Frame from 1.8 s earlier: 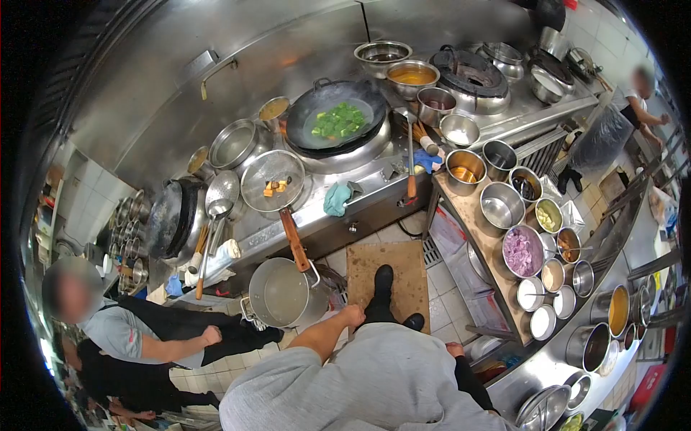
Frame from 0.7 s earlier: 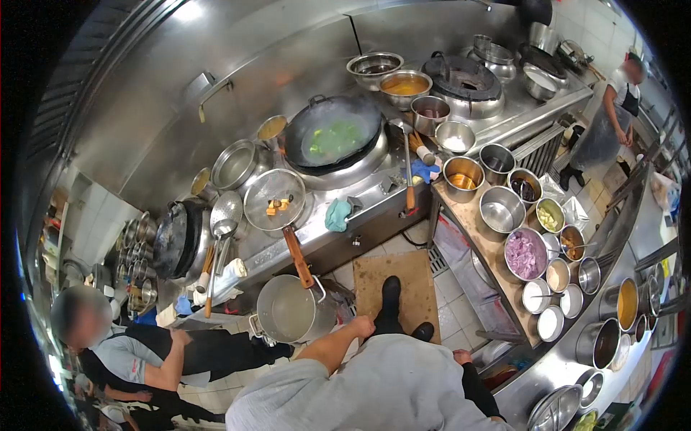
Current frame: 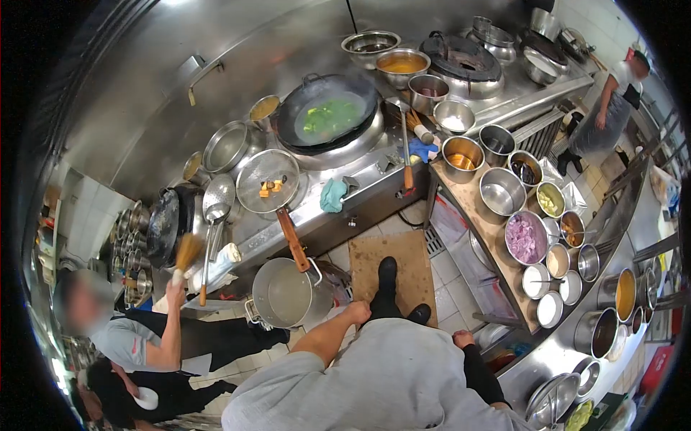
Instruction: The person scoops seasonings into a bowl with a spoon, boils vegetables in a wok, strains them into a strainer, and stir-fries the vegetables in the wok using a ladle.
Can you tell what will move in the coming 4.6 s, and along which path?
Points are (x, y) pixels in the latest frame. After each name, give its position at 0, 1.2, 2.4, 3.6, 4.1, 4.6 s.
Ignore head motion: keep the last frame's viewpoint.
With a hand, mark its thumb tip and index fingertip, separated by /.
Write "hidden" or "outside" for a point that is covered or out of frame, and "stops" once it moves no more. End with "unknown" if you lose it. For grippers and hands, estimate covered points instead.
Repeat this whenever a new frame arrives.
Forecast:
left hand: (370, 312)/(366, 314) (366, 313)/(361, 314) (386, 187)/(384, 169) (359, 282)/(355, 286) (357, 290)/(353, 293) (365, 298)/(361, 298)

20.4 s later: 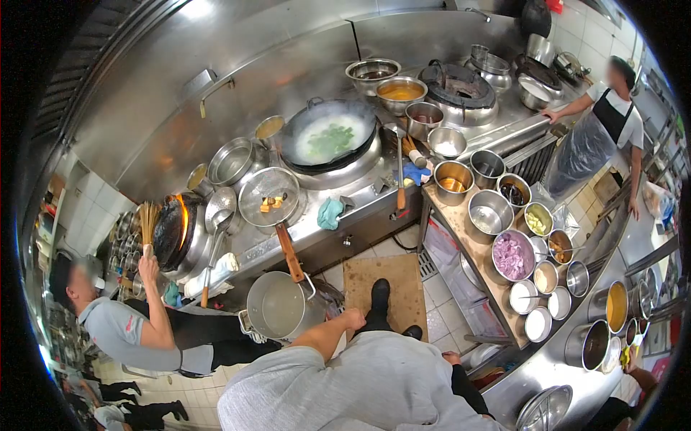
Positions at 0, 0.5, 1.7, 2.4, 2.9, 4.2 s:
steel ladle with wooden grip: (399, 164) (399, 164) (399, 164) (399, 164) (399, 164) (361, 140)
left hand: (364, 322)/(359, 324) (362, 322)/(358, 323) (363, 322)/(357, 324) (357, 321)/(352, 322) (353, 246)/(338, 229) (333, 211)/(320, 197)
right hand: (441, 355)/(440, 355) (441, 355)/(441, 355) (439, 357)/(442, 356) (437, 356)/(438, 356) (430, 336)/(431, 335) (374, 165)/(373, 159)

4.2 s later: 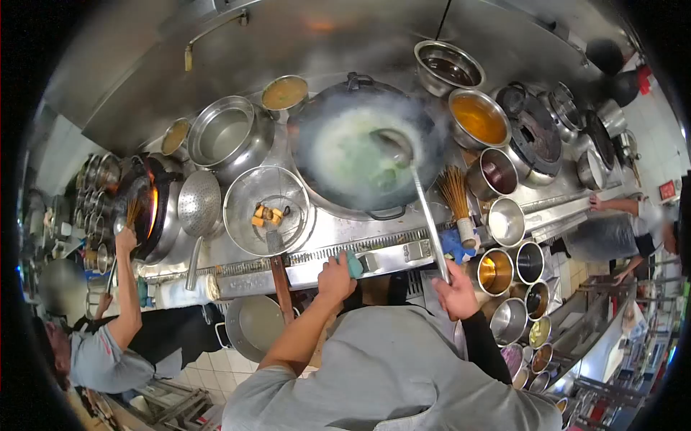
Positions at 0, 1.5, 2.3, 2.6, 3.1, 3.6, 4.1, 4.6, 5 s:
steel ladle with wooden grip: (425, 210) (438, 218) (420, 239) (402, 240) (414, 167) (418, 192) (490, 229) (443, 223) (419, 226)
teal cloth: (351, 264) (334, 269) (335, 269) (338, 284) (331, 274) stops
left hand: (353, 282)/(340, 254) (341, 264)/(328, 262) (343, 264)/(330, 263) (345, 280)/(336, 279) (335, 269)/(324, 272) (339, 272)/(325, 272) stops
right hand: (436, 282)/(436, 267) (456, 279)/(451, 264) (461, 294)/(441, 278) (449, 309)/(432, 288) (425, 211)/(420, 204) (452, 233)/(435, 223) (506, 300)/(500, 276) (467, 299)/(461, 278) (449, 268)/(434, 258)

